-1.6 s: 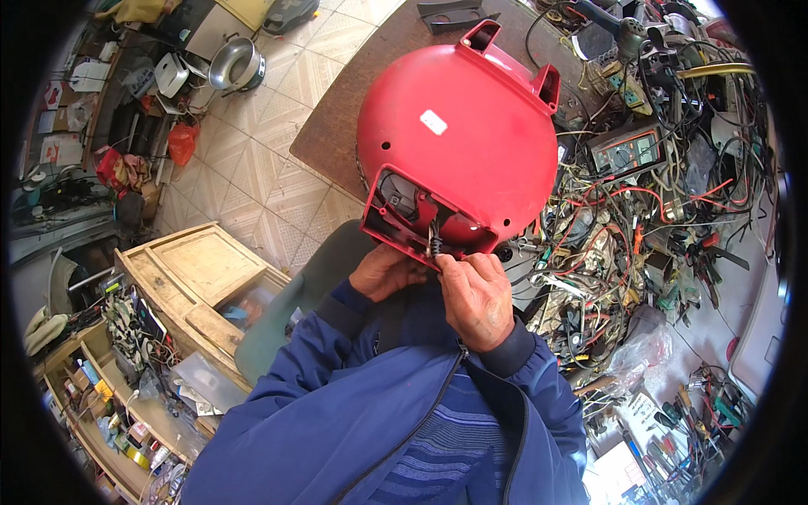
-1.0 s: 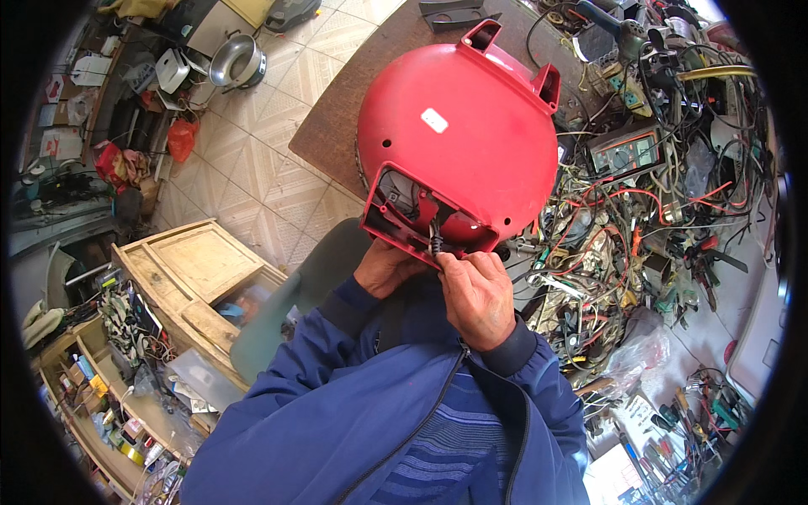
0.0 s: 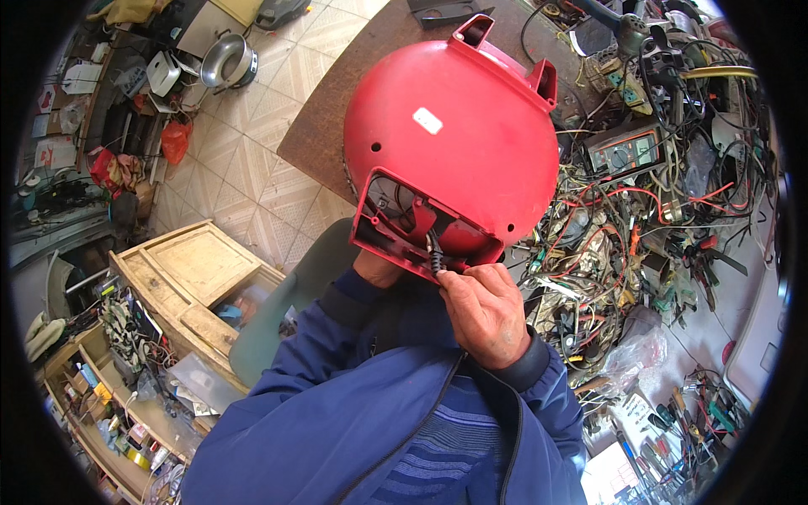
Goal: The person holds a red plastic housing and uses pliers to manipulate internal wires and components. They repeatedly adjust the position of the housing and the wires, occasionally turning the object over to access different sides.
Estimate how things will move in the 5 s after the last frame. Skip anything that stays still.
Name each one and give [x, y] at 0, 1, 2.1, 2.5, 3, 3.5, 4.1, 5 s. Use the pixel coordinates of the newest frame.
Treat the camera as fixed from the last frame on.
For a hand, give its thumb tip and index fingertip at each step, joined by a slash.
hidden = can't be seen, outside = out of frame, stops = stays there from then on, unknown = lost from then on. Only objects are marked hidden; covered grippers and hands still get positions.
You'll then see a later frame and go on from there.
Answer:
black power cord: [437, 256] [434, 261] [472, 225] [465, 229] [468, 231] [465, 230] [470, 230] [475, 218]
left hand: [411, 237]/[423, 215] [406, 234]/[443, 224] [401, 236]/[436, 221] [396, 233]/[432, 217] [416, 230]/[437, 213] [418, 224]/[436, 205] [427, 216]/[441, 197] [430, 223]/[442, 205]
right hand: [447, 294]/[444, 276] [445, 296]/[442, 276] [501, 246]/[496, 223] [481, 252]/[480, 237] [465, 260]/[464, 241] [440, 254]/[454, 229] [458, 253]/[462, 232] [471, 243]/[474, 220]

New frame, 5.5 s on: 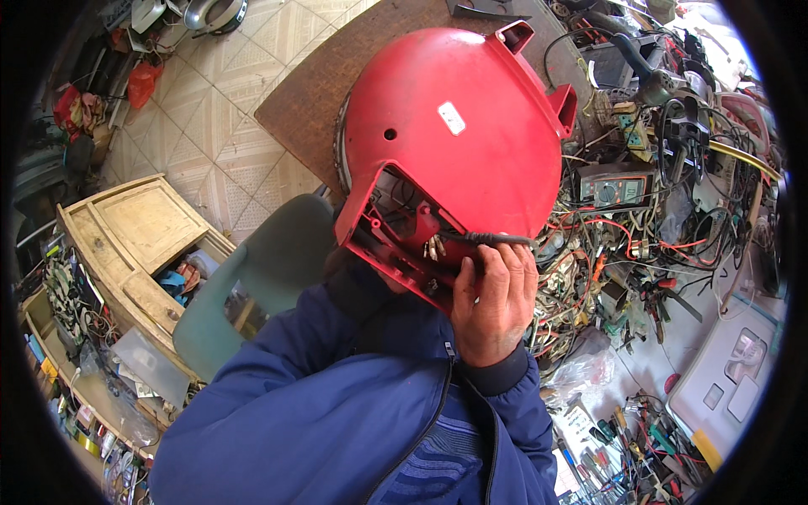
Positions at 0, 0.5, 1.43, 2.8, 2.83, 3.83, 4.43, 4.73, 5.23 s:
black power cord: [484, 239] [486, 243] [484, 245] hidden hidden hidden hidden [467, 249] [467, 249]
left hand: [411, 226]/[425, 206] [411, 229]/[424, 210] [409, 247]/[426, 224] [418, 240]/[440, 226] [417, 240]/[440, 226] [404, 237]/[436, 237] [412, 240]/[437, 238] [412, 245]/[435, 238] [435, 326]/[447, 256]
right hand: [473, 262]/[486, 243] [475, 263]/[485, 246] [463, 271]/[470, 252] [441, 278]/[432, 251] [444, 279]/[435, 254] [461, 298]/[454, 284] [459, 289]/[452, 277] [463, 283]/[459, 273] [463, 285]/[461, 276]

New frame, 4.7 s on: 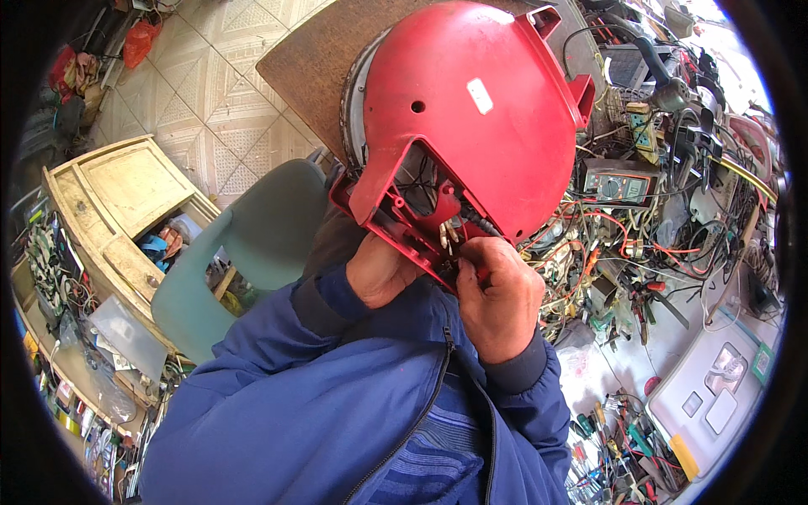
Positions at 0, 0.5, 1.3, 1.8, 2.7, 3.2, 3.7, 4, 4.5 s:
left hand: [416, 217]/[439, 211] [435, 305]/[453, 231] [439, 298]/[453, 243] [439, 300]/[448, 257] [441, 300]/[449, 248] [438, 296]/[447, 239] [429, 299]/[440, 260] [430, 292]/[440, 255] [431, 284]/[442, 233]
right hand: [469, 261]/[467, 250] [470, 263]/[468, 253] [466, 263]/[463, 254] [464, 263]/[461, 253] [469, 258]/[471, 244] [457, 251]/[465, 253] stops

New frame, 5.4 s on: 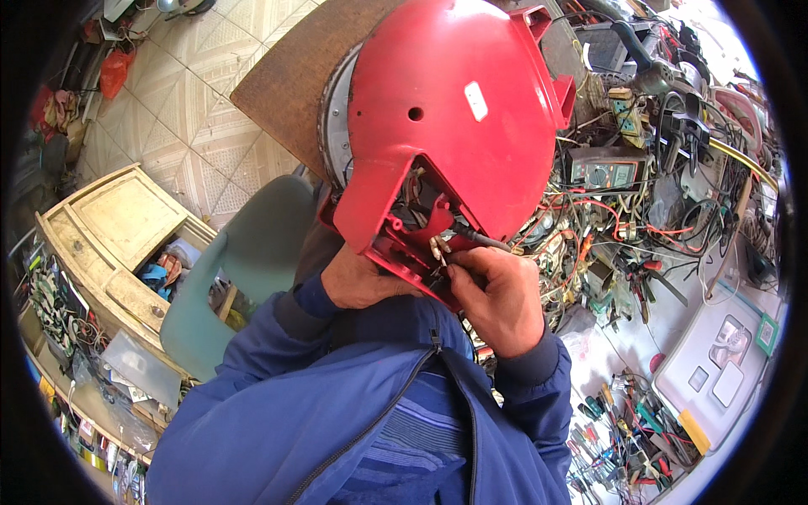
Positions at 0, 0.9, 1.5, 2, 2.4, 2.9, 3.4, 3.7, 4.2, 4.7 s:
left hand: [424, 296]/[430, 252] [418, 289]/[423, 245] [408, 290]/[415, 234] [407, 289]/[415, 237] [407, 287]/[413, 237] [412, 289]/[419, 246] [414, 288]/[424, 243] [418, 291]/[429, 248] [425, 291]/[434, 236] [423, 290]/[433, 243]
right hand: [452, 269]/[457, 261] [435, 250]/[447, 247] [450, 283]/[460, 274] [455, 269]/[462, 258] [414, 290]/[419, 277] [441, 282]/[450, 277] [429, 268]/[443, 245] [450, 259]/[453, 243] [455, 266]/[462, 255] [453, 278]/[459, 269]

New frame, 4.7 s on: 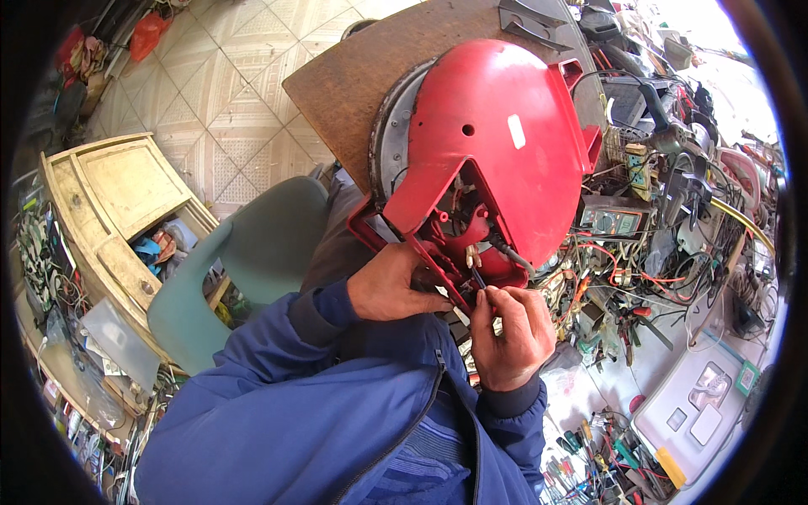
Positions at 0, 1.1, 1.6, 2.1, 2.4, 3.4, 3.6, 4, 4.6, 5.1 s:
red plastic appliance housing: [490, 165] [484, 167] [478, 218] [485, 210] [492, 197] [497, 204] [495, 209] [499, 197] [506, 201] [503, 163]
left hand: [447, 306]/[463, 263] [426, 316]/[448, 285] [433, 282]/[478, 256] [433, 292]/[478, 243] [403, 256]/[436, 260] [447, 180]/[477, 172] [443, 194]/[473, 181] [445, 194]/[458, 190] [443, 195]/[459, 183] [394, 196]/[418, 162]
right hand: [481, 297]/[491, 289] [487, 287]/[502, 283] [533, 299]/[537, 288] [447, 285]/[553, 310] [465, 266]/[557, 323] [454, 252]/[549, 308] [457, 251]/[546, 304] [467, 237]/[535, 276] [450, 242]/[516, 278] [454, 273]/[491, 275]

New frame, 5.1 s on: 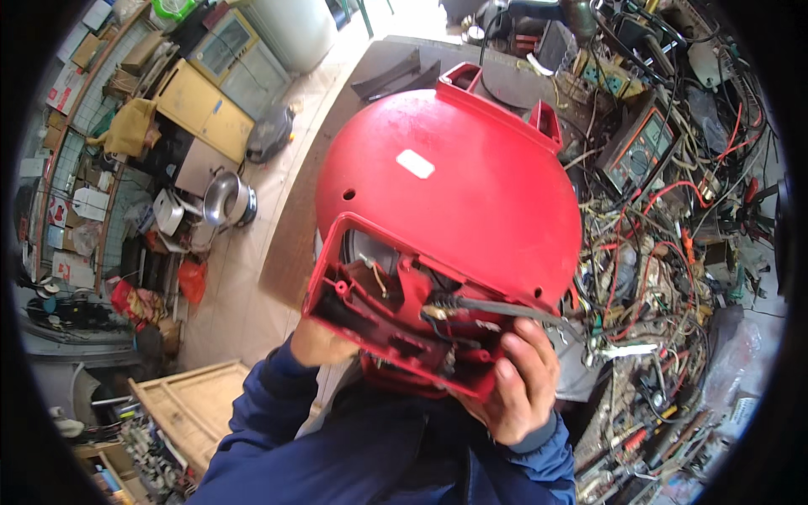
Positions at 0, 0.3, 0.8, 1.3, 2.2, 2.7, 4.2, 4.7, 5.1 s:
red plastic appliance housing: [444, 225] [450, 211] [453, 208] [452, 209] [448, 203] [444, 203] [432, 209] stops
left hand: [382, 332]/[378, 288] [379, 330]/[382, 288] [399, 326]/[404, 295] [400, 332]/[401, 303] [410, 329]/[408, 272] [406, 327]/[407, 281] [404, 359]/[387, 317] [398, 350]/[383, 318] [402, 352]/[395, 310]
right hand: [467, 378]/[497, 358] [454, 372]/[490, 343] [469, 376]/[481, 334] [465, 378]/[479, 344] [480, 360]/[477, 342] [484, 356]/[483, 344] [459, 384]/[465, 372] [486, 354]/[489, 352] [489, 351]/[489, 346]

